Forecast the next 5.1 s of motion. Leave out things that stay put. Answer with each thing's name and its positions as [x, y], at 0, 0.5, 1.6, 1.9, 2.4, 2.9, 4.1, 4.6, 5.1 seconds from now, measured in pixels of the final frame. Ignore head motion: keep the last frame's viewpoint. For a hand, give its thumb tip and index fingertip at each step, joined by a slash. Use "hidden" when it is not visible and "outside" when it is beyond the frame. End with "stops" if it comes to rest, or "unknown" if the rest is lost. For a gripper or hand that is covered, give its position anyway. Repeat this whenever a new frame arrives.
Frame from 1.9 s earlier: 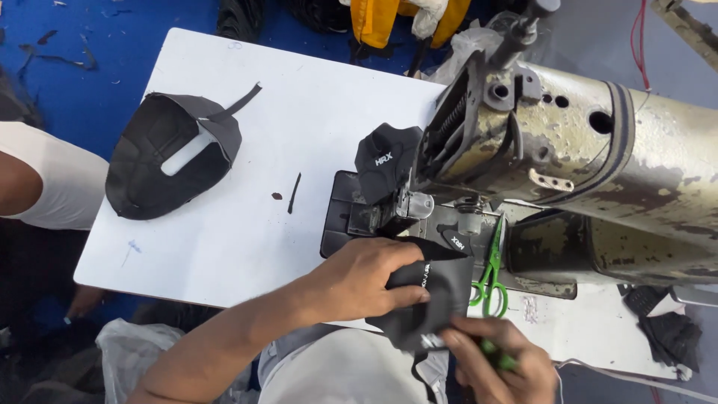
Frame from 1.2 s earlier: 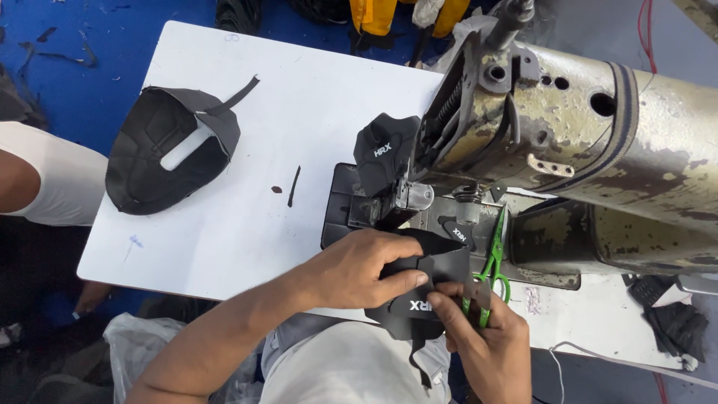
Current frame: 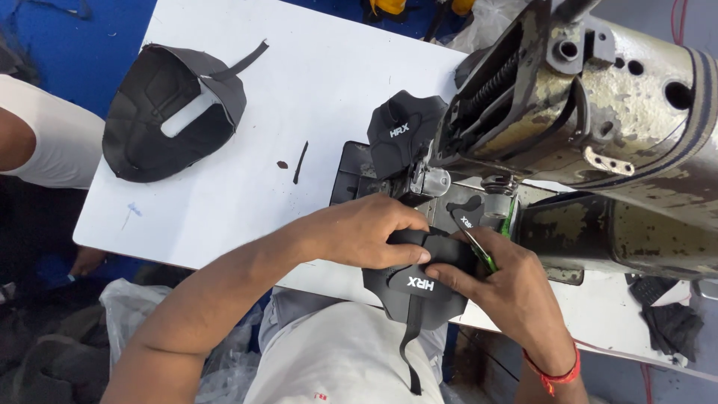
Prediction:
black shoe upper: [415, 281] [411, 282] [407, 228] [408, 225] [410, 216] [405, 212] [401, 207] [404, 181] [404, 176]
black HRX logo patch: [421, 279] [415, 281] [406, 222] [405, 218] [408, 196] [408, 185] [405, 163] [401, 153] [405, 156]
green-handled thread snips: [480, 249] [474, 254] [472, 200] hidden hidden hidden [463, 204] [464, 211] [465, 217]
left hand: [424, 260]/[416, 255] [417, 260]/[408, 254] [406, 202]/[404, 207] [406, 198]/[401, 204] [404, 184]/[409, 183] [387, 154]/[380, 132] [406, 184]/[416, 140] [405, 172]/[388, 139] [403, 174]/[388, 138]
right hand: [431, 275]/[456, 243] [425, 277]/[452, 244] [423, 226]/[443, 191] [428, 226]/[437, 206] [428, 201]/[435, 188] [430, 202]/[441, 194] [437, 203]/[448, 185] [462, 179]/[460, 169] [451, 215]/[444, 195]

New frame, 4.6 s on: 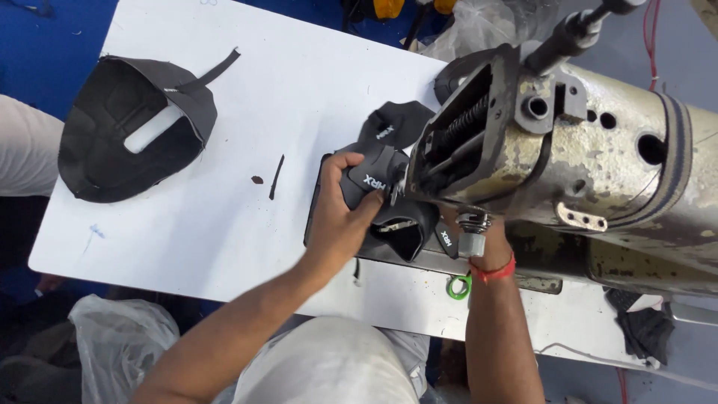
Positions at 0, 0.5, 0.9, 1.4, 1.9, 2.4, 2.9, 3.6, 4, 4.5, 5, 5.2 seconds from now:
black shoe upper: [381, 202] [380, 199] [381, 198] [379, 230] [379, 230] [364, 222] [385, 221] [378, 224] stops
black shoe upper: [395, 126] [395, 126] [395, 126] [361, 163] [339, 153] [327, 150] [326, 71] stops
black HRX logo patch: [375, 181] [378, 186] [386, 177] [380, 217] stops
green-handled thread snips: [441, 236] [442, 243] [429, 251] hidden hidden hidden [404, 306] [441, 226] [455, 227] [450, 229] [438, 214] [440, 221]
left hand: [381, 196]/[363, 163] [378, 200]/[362, 164] [379, 188]/[376, 156] [349, 203]/[344, 209] [321, 186]/[307, 170] [304, 195]/[290, 188] [337, 206]/[331, 141] [377, 214]/[364, 202] [381, 215]/[364, 208] [383, 214]/[365, 208] [381, 219]/[370, 203] [380, 220]/[369, 203]
right hand: [441, 199]/[439, 189] [428, 239]/[420, 221] [415, 245]/[427, 222] [469, 226]/[478, 222] [496, 264]/[492, 256] [349, 203]/[378, 195] [377, 316]/[385, 296] [404, 229]/[413, 233] [421, 229]/[431, 243] [415, 236]/[416, 243] [400, 226]/[423, 227] [400, 226]/[423, 221]

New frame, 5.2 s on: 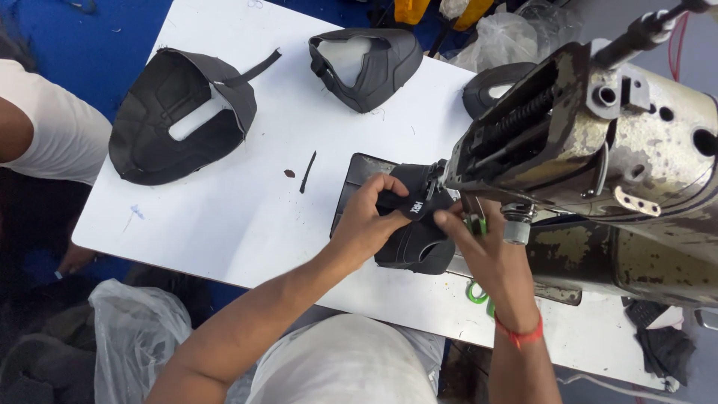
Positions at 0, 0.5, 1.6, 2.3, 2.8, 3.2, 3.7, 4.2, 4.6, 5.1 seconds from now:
black shoe upper: [413, 221] [413, 221] [412, 217] [415, 216] [415, 216] [413, 216] [413, 215] [409, 214] [412, 210] [411, 195]
black HRX logo patch: [416, 208] [420, 210] [418, 215] [419, 214] [419, 214] [418, 214] [418, 214] [417, 213] [419, 207] [415, 191]
green-handled thread snips: [475, 217] [480, 220] [484, 221] [488, 227] [482, 221] [489, 220] [492, 221] [481, 226] [485, 221] [475, 205]
left hand: [415, 213]/[403, 197] [411, 214]/[403, 187] [418, 215]/[413, 210] [418, 216]/[412, 220] [417, 216]/[415, 214] [418, 216]/[414, 214] [415, 215]/[411, 217] [412, 215]/[407, 215] [417, 209]/[411, 208] [415, 189]/[412, 186]
right hand: [436, 220]/[456, 216] [444, 222]/[442, 213] [453, 220]/[445, 212] [456, 216]/[450, 209] [455, 217]/[457, 208] [453, 218]/[456, 214] [475, 209]/[468, 205] [440, 226]/[450, 210] [446, 217]/[453, 202] [453, 196]/[446, 194]

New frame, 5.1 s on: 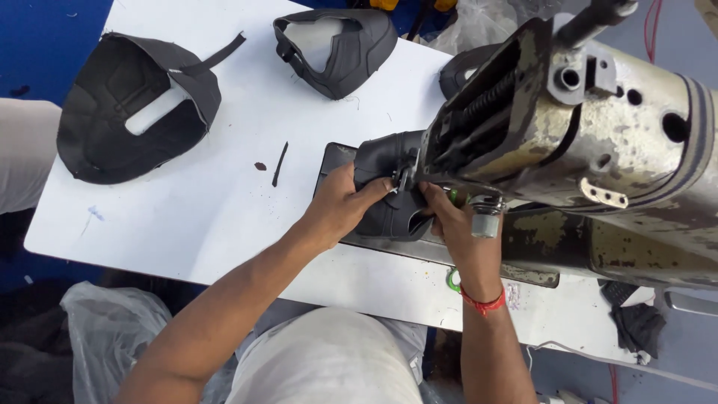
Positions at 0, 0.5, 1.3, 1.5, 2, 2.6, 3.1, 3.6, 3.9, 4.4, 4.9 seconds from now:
black shoe upper: [390, 187] [391, 186] [391, 184] [392, 185] [396, 173] [389, 163] [392, 164] [391, 195] [384, 197] [393, 194] [395, 186]
black HRX logo patch: [395, 183] [397, 180] [397, 179] [399, 179] [404, 169] [399, 155] [403, 152] [385, 186] [391, 187] [391, 191] [392, 179]
green-handled thread snips: [455, 196] [464, 204] [416, 256] [409, 274] [411, 260] [419, 240] [417, 239] [416, 249] [415, 255] [426, 240] [434, 222]
left hand: [394, 182]/[392, 179] [393, 199]/[397, 184] [395, 199]/[398, 179] [395, 200]/[396, 177] [400, 192]/[398, 144] [394, 178]/[384, 126] [387, 159]/[367, 112] [397, 162]/[385, 155] [390, 188]/[389, 152] [387, 200]/[393, 160] [391, 185]/[391, 146]
right hand: [433, 187]/[426, 185] [435, 200]/[428, 184] [392, 240]/[406, 205] [392, 249]/[403, 221] [404, 239]/[406, 210] [410, 225]/[409, 194] [410, 224]/[410, 191] [448, 216]/[448, 196] [417, 230]/[410, 203] [432, 218]/[418, 191] [435, 200]/[425, 181]

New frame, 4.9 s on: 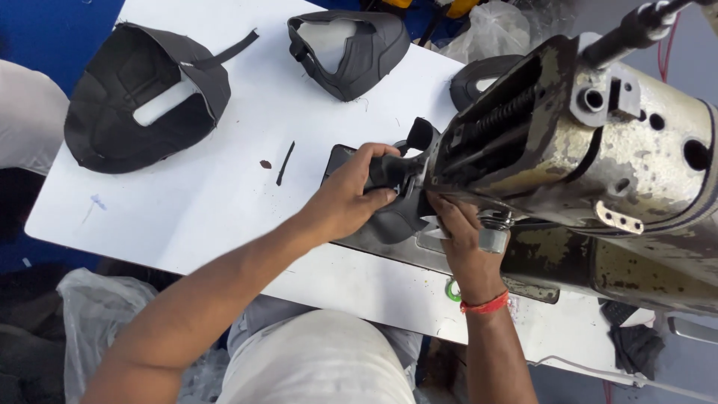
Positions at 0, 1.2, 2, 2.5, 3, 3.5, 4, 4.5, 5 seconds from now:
black shoe upper: [398, 196] [406, 155] stops
black shoe upper: [146, 98] [146, 98] [119, 99] [312, 304] [417, 306] [442, 312] [439, 309] [428, 316] [415, 313]
black HRX logo patch: [396, 190] [417, 150] stops
black HRX logo patch: [451, 238] [451, 238] [455, 244] [420, 334] [499, 296] [427, 308] [427, 308] [425, 308] [417, 306]
green-handled thread snips: [435, 233] [438, 272] [478, 263] [477, 320] [538, 326] [479, 332] [475, 330] [492, 296] [484, 289]
left hand: [394, 195]/[396, 156] [444, 127]/[430, 116] [199, 106]/[190, 102] [301, 261]/[306, 266] [411, 301]/[402, 265] [420, 291]/[427, 266] [433, 297]/[428, 273] [430, 290]/[418, 274] [425, 292]/[410, 277]
right hand: [438, 211]/[429, 192] [424, 262]/[426, 250] [461, 253]/[466, 253] [444, 314]/[440, 314] [491, 313]/[489, 306] [440, 320]/[450, 310] [440, 317]/[448, 309] [448, 303]/[467, 255] [428, 306]/[457, 276]

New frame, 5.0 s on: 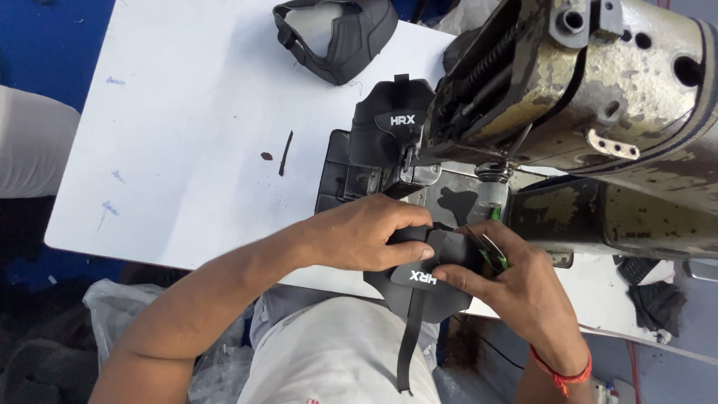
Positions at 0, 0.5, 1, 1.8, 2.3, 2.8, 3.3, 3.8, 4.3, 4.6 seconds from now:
black shoe upper: [420, 275] [417, 274] [413, 273] [402, 238] [404, 203] [400, 193] [403, 174] [410, 172] [402, 178] [406, 184]
black HRX logo patch: [423, 273] [421, 272] [419, 272] [404, 243] [404, 207] [401, 196] [403, 171] [404, 167] [398, 164] [398, 162]
green-handled thread snips: [490, 251] [489, 251] [484, 250] [466, 226] [469, 186] hidden hidden hidden [474, 178] [471, 184]
left hand: [430, 257]/[415, 246] [427, 256]/[413, 246] [421, 251]/[415, 243] [406, 222]/[395, 219] [404, 188]/[399, 192] [393, 184]/[400, 173] [396, 161]/[404, 154] [375, 137]/[368, 112] [403, 177]/[384, 137] [400, 173]/[388, 131]
right hand: [435, 274]/[463, 242] [434, 273]/[464, 242] [429, 273]/[464, 236] [425, 250]/[452, 211] [425, 217]/[444, 175] [443, 202]/[429, 183] [424, 181]/[438, 163] [420, 188]/[445, 163] [461, 181]/[433, 163] [440, 181]/[452, 177]

